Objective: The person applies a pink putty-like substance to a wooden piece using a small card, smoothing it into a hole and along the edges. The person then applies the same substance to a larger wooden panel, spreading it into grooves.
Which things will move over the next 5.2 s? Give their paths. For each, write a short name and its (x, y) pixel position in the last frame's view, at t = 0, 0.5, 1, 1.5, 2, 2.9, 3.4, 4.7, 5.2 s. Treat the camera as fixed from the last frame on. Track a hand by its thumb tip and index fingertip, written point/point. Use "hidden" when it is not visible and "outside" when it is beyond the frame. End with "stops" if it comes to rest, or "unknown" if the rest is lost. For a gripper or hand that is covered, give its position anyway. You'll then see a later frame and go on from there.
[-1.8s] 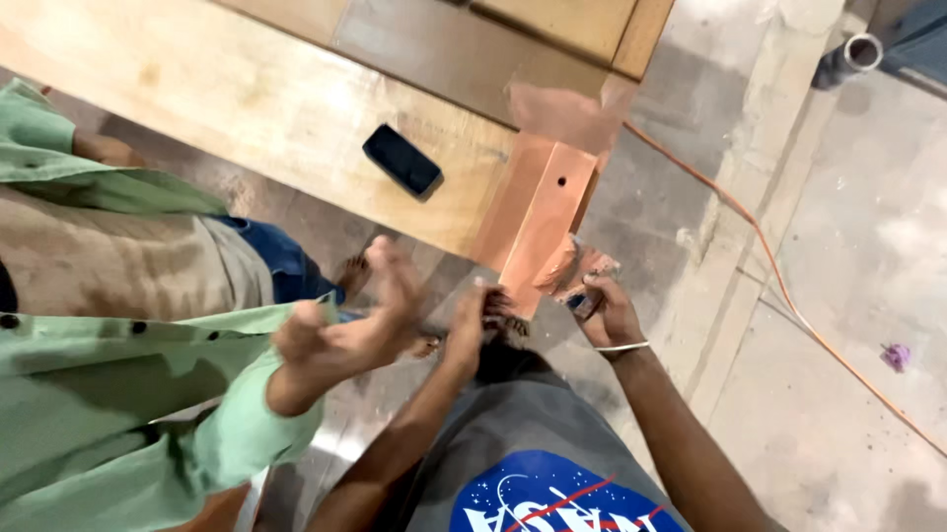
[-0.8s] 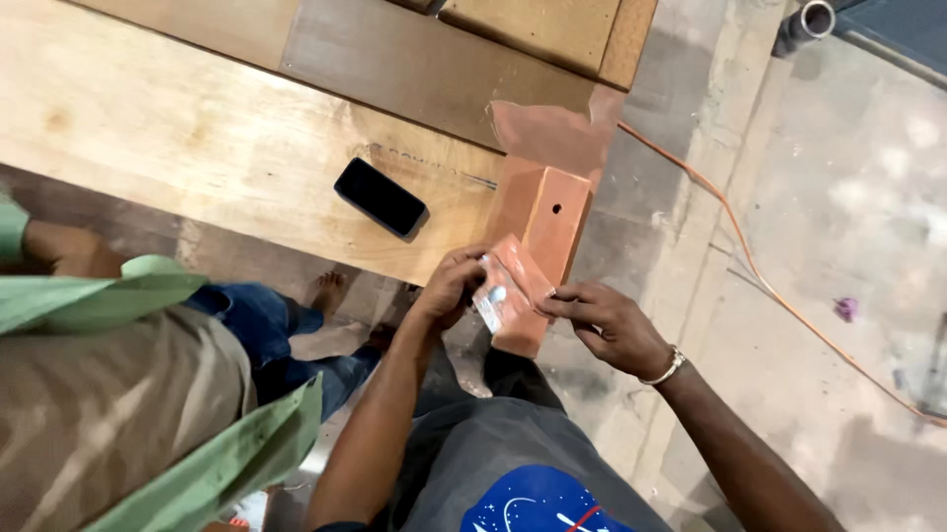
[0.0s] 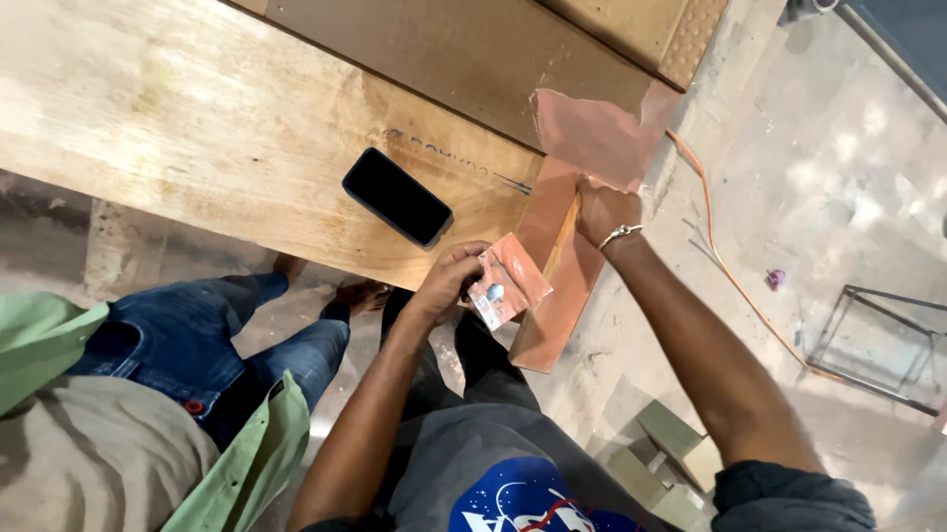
small putty-smeared card: (509, 281) (484, 259) (481, 263) (487, 287) (523, 353) (492, 322) (474, 317) (490, 375) (535, 363)
left hand: (484, 261)/(498, 262) (457, 242)/(476, 241) (456, 239)/(470, 242) (465, 262)/(482, 255) (518, 329)/(551, 319) (466, 312)/(489, 297) (454, 295)/(473, 296) (490, 352)/(529, 368) (522, 334)/(556, 337)
right hand: (581, 192)/(581, 180) (587, 219)/(577, 197) (588, 204)/(579, 190) (534, 320)/(540, 290) (611, 421)/(597, 383) (574, 384)/(552, 366) (556, 272)/(551, 260) (565, 455)/(545, 394) (656, 471)/(621, 425)

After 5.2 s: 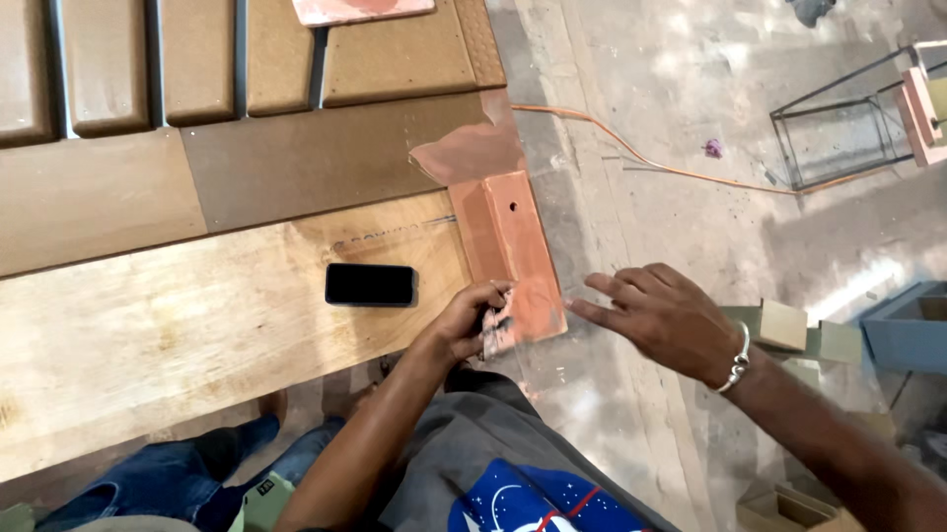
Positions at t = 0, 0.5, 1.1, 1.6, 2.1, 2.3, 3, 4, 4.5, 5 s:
small putty-smeared card: (522, 315) (471, 285) (455, 306) (475, 330) (461, 309) (462, 317) (439, 335) (558, 355) (533, 330) (582, 351)
left hand: (499, 302)/(524, 288) (447, 276)/(469, 260) (432, 304)/(448, 287) (452, 317)/(471, 306) (437, 297)/(457, 283) (436, 313)/(451, 295) (411, 326)/(423, 310) (545, 324)/(550, 331) (508, 320)/(520, 313) (562, 323)/(577, 316)
right hand: (618, 312)/(569, 298) (535, 246)/(517, 214) (498, 241)/(492, 210) (527, 339)/(511, 296) (522, 222)/(501, 198) (512, 200)/(488, 185) (545, 352)/(518, 326) (602, 351)/(564, 320) (649, 409)/(600, 371) (628, 360)/(616, 326)

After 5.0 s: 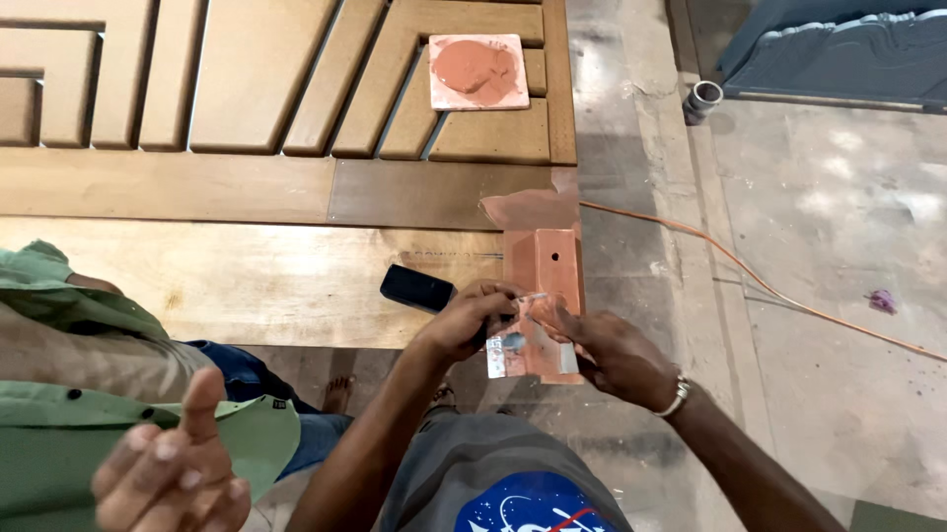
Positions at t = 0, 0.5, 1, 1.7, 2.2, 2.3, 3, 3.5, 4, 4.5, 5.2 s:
small putty-smeared card: (528, 337) (540, 341) (510, 319) (506, 186) (472, 83) (472, 93) (494, 81) (470, 98) (477, 81) (467, 172) (480, 172)
left hand: (515, 305)/(530, 302) (524, 304)/(535, 296) (491, 294)/(507, 289) (484, 191)/(494, 200) (446, 176)/(455, 190) (439, 169)/(448, 181) (417, 178)/(412, 151) (417, 176)/(412, 151) (422, 176)/(413, 150) (413, 174)/(404, 147) (395, 181)/(388, 157)
right hand: (572, 359)/(545, 302) (569, 373)/(565, 288) (584, 331)/(561, 291) (504, 198)/(500, 205) (466, 91)/(472, 84) (472, 99)/(475, 92) (494, 84)/(495, 84) (467, 95)/(472, 95) (469, 84)/(473, 82) (473, 185)/(463, 166) (474, 172)/(479, 167)

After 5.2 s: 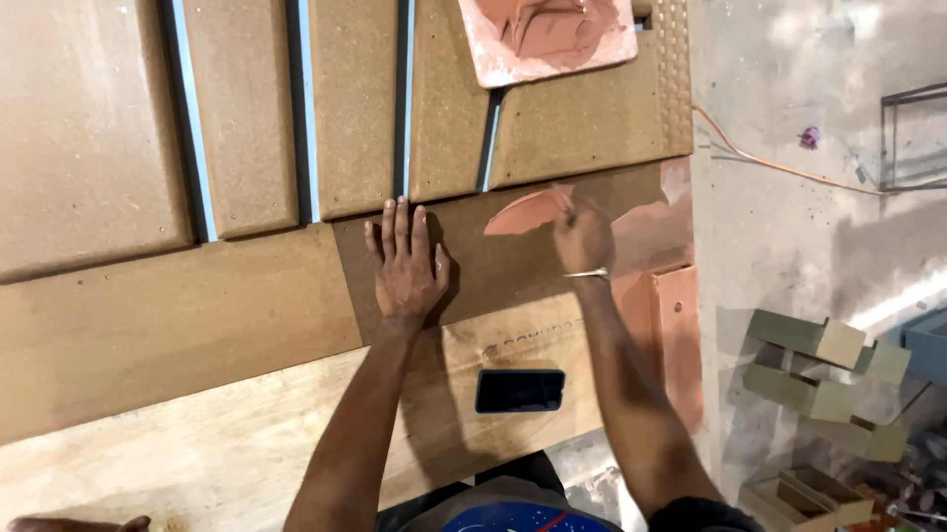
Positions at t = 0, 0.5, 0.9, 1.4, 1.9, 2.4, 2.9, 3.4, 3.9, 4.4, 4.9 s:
small putty-smeared card: (565, 204) (571, 279) (542, 313) (478, 320) (650, 219) (627, 220) (588, 204) (595, 32) (526, 27) (532, 25) (523, 47)
left hand: (439, 246)/(417, 205) (435, 249)/(417, 207) (437, 252)/(421, 211) (433, 244)/(413, 205) (447, 273)/(435, 231) (463, 263)/(445, 223) (467, 264)/(450, 223) (472, 241)/(451, 199) stops
right hand: (559, 207)/(558, 190) (577, 282)/(561, 258) (544, 325)/(548, 296) (488, 326)/(484, 307) (659, 232)/(653, 208) (637, 227)/(637, 213) (597, 214)/(602, 219) (605, 55)/(605, 41) (531, 39)/(526, 32) (537, 30)/(533, 33) (522, 57)/(521, 42)

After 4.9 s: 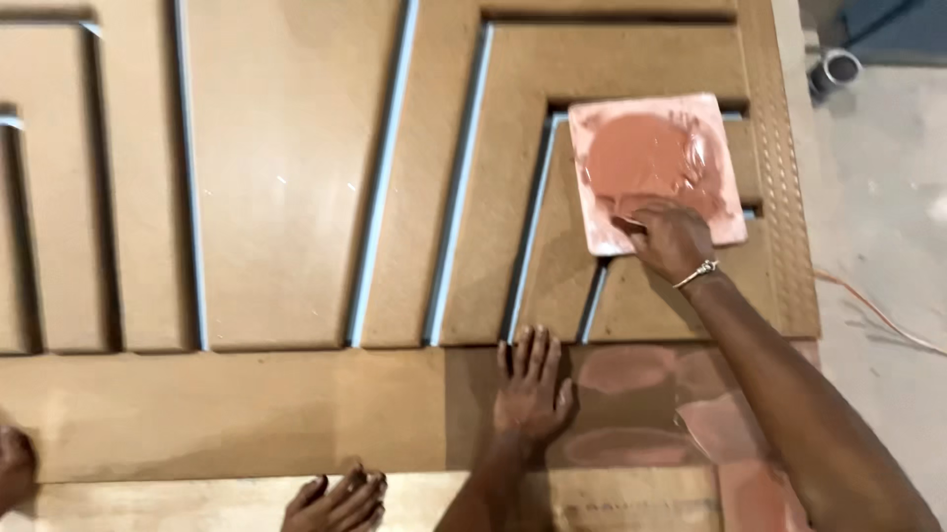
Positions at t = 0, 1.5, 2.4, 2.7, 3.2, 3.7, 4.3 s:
small putty-smeared card: (632, 222) (637, 235) (512, 388) (430, 411) (447, 382) (428, 398) (434, 386)
left hand: (569, 384)/(551, 336) (566, 375)/(550, 331) (412, 371)/(393, 336) (398, 371)/(389, 334) (396, 370)/(386, 327) (392, 377)/(383, 329) (395, 380)/(386, 333)
right hand: (630, 229)/(630, 218) (638, 240)/(646, 232) (526, 412)/(507, 375) (450, 435)/(440, 400) (448, 409)/(447, 385) (435, 413)/(431, 384) (440, 396)/(435, 373)

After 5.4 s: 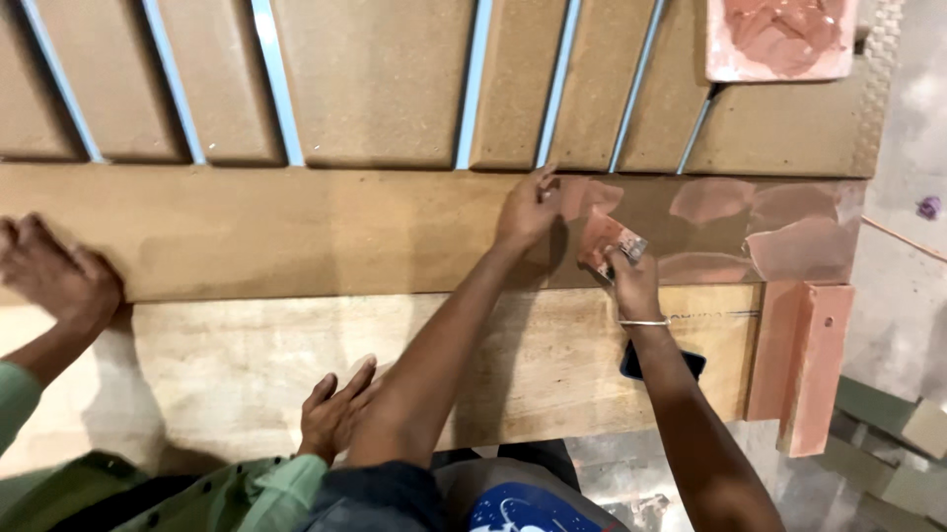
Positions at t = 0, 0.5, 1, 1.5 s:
small putty-smeared card: (610, 245) (620, 263) (622, 262) (627, 249)
left hand: (558, 191)/(555, 165) (569, 189)/(550, 163) (569, 184)/(552, 160) (554, 284)/(559, 239)
right hand: (608, 249)/(602, 247) (622, 265)/(618, 259) (625, 265)/(619, 262) (631, 251)/(622, 245)

